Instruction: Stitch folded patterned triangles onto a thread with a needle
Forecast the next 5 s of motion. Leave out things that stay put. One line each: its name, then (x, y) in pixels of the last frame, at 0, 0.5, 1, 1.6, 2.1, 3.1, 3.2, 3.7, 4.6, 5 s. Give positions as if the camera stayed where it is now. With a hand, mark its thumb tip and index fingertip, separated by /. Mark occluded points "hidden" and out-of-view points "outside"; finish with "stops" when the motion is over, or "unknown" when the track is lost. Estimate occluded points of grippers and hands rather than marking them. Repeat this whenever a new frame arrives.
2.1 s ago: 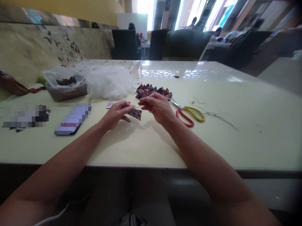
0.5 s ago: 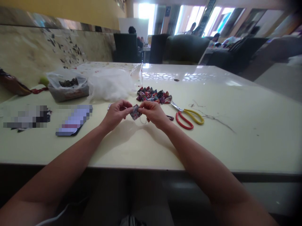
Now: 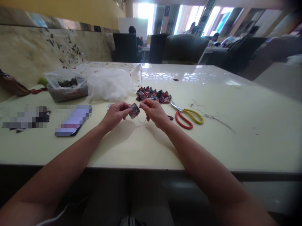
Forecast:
small patterned fabric piece: (134, 111) (126, 109) (133, 113) (134, 111) (134, 111) (135, 111) (135, 111) (133, 111) (134, 114) (135, 114)
sewing needle with thread: (139, 106) (158, 97) (137, 110) (138, 109) (138, 109) (138, 109) (138, 110) (137, 110) (137, 111) (137, 112)
left hand: (135, 110)/(131, 111) (126, 107)/(124, 108) (136, 111)/(132, 109) (136, 110)/(131, 109) (136, 110)/(130, 108) (135, 111)/(132, 110) (137, 114)/(134, 113) (136, 112)/(135, 113) (137, 115)/(137, 117) (138, 114)/(136, 117)
right hand: (139, 105)/(142, 108) (159, 94)/(159, 97) (134, 112)/(138, 114) (136, 111)/(140, 113) (137, 111)/(141, 113) (137, 111)/(141, 113) (137, 112)/(141, 114) (134, 112)/(136, 109) (135, 115)/(139, 114) (137, 114)/(139, 114)

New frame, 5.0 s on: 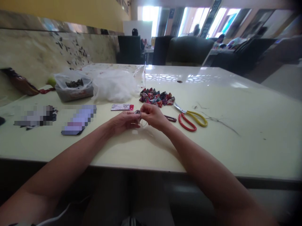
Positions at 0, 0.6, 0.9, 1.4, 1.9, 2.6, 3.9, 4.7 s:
left hand: (141, 115)/(139, 117) (140, 114)/(139, 114) (140, 116)/(139, 115) (140, 115)/(140, 115) (140, 113)/(135, 114) (139, 113)/(136, 115) (139, 112)/(134, 113) (141, 113)/(136, 114)

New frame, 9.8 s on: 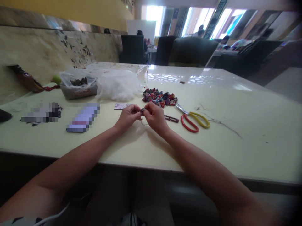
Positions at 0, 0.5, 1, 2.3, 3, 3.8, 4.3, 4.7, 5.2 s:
small patterned fabric piece: (143, 111) (141, 111) (139, 111) (139, 111) (137, 108) (138, 110) stops
left hand: (144, 113)/(140, 112) (142, 111)/(138, 110) (141, 112)/(136, 111) (139, 112)/(135, 110) (140, 107)/(136, 107) (141, 107)/(137, 109) (143, 109)/(137, 109) stops

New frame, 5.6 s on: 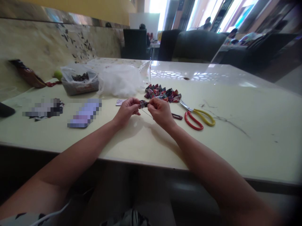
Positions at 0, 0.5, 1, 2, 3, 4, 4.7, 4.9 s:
left hand: (142, 105)/(139, 104) (143, 102)/(144, 106) (147, 105)/(144, 108) (143, 101)/(139, 105) (146, 104)/(143, 107) (146, 107)/(142, 109) stops

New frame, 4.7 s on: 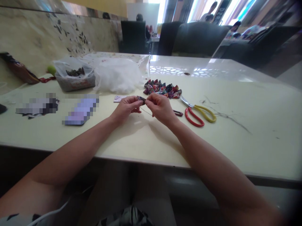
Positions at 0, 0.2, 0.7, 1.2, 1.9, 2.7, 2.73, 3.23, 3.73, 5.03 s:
small patterned fabric piece: (142, 100) (141, 101) (143, 102) (142, 102) (143, 103) (139, 99) (140, 100) (142, 107) (144, 112) (143, 108)
sewing needle with thread: (145, 100) (144, 101) (145, 101) (145, 101) (146, 102) (148, 97) (148, 97) (168, 86) (173, 81) (146, 104)
left hand: (146, 102)/(141, 105) (146, 101)/(140, 105) (146, 102)/(142, 105) (144, 100)/(143, 104) (144, 99)/(143, 103) (143, 98)/(141, 100) (143, 98)/(141, 101) (147, 110)/(140, 112) (147, 112)/(143, 115) (145, 105)/(145, 106)
right hand: (146, 101)/(150, 106) (145, 101)/(149, 105) (145, 101)/(147, 105) (143, 101)/(146, 104) (143, 104)/(147, 105) (146, 94)/(151, 100) (146, 93)/(151, 100) (169, 74)/(169, 88) (171, 77)/(172, 87) (143, 105)/(147, 106)

